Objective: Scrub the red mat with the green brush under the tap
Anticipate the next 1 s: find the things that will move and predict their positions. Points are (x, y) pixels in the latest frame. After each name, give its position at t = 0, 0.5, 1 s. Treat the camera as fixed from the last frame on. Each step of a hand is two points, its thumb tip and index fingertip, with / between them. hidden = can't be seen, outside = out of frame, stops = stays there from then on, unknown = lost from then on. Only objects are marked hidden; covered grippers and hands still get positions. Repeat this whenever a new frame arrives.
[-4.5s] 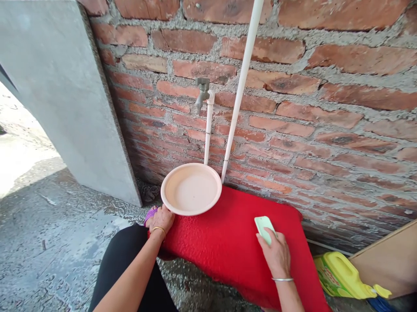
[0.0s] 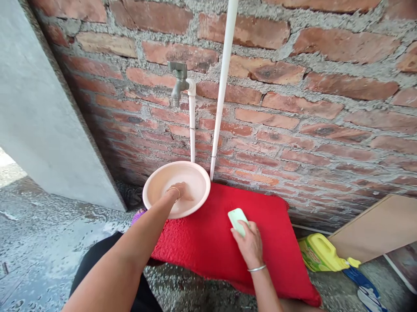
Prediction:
light green scrub brush: (238, 222) (228, 223) (250, 220)
right hand: (234, 229)/(236, 223) (225, 229)/(227, 222) (243, 226)/(246, 221)

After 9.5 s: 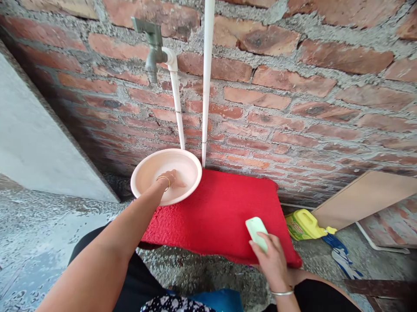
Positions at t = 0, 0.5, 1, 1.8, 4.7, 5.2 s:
light green scrub brush: (258, 233) (256, 224) (223, 224) (194, 215) (242, 213) (219, 224)
right hand: (253, 240)/(255, 235) (255, 230)/(257, 224) (221, 232)/(224, 226) (196, 224)/(194, 217) (240, 222)/(242, 216) (219, 235)/(219, 227)

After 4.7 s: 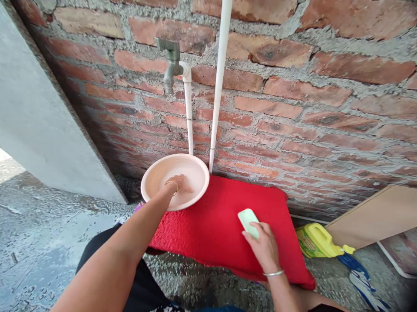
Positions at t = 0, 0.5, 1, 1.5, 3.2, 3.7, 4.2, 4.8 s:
light green scrub brush: (250, 223) (225, 233) (270, 240) (288, 256) (257, 211) (225, 211) (292, 219) (219, 179)
right hand: (247, 233)/(249, 227) (225, 245)/(225, 236) (259, 245)/(263, 241) (280, 259)/(284, 256) (256, 218)/(257, 213) (227, 220)/(226, 212) (282, 218)/(286, 218) (219, 186)/(220, 180)

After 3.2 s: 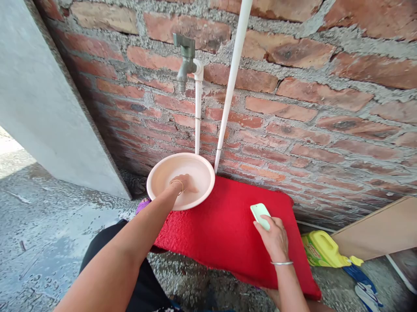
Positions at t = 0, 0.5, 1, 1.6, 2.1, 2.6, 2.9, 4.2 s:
light green scrub brush: (262, 216) (230, 214) (298, 226) (224, 180) (299, 203) (231, 194) (304, 218) (218, 208)
right hand: (260, 223)/(262, 218) (231, 223)/(230, 215) (288, 225)/(292, 224) (224, 187)/(224, 182) (290, 201)/(296, 202) (228, 203)/(229, 197) (296, 217)/(298, 216) (217, 217)/(218, 209)

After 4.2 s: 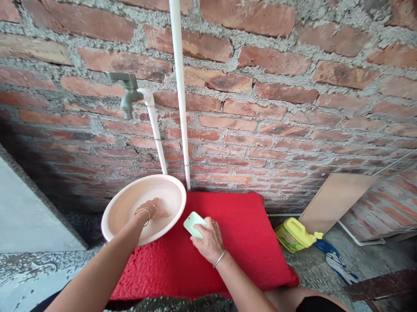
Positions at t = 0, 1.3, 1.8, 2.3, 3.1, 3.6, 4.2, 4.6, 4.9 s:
light green scrub brush: (195, 225) (240, 221) (233, 223) (182, 251) (190, 254) (255, 235) (206, 252) (234, 232) (182, 244)
right hand: (196, 235)/(196, 226) (234, 229)/(236, 224) (230, 232)/(230, 226) (181, 265)/(183, 255) (189, 270)/(190, 259) (247, 238)/(249, 236) (203, 266)/(204, 257) (228, 240)/(230, 237) (181, 259)/(180, 249)

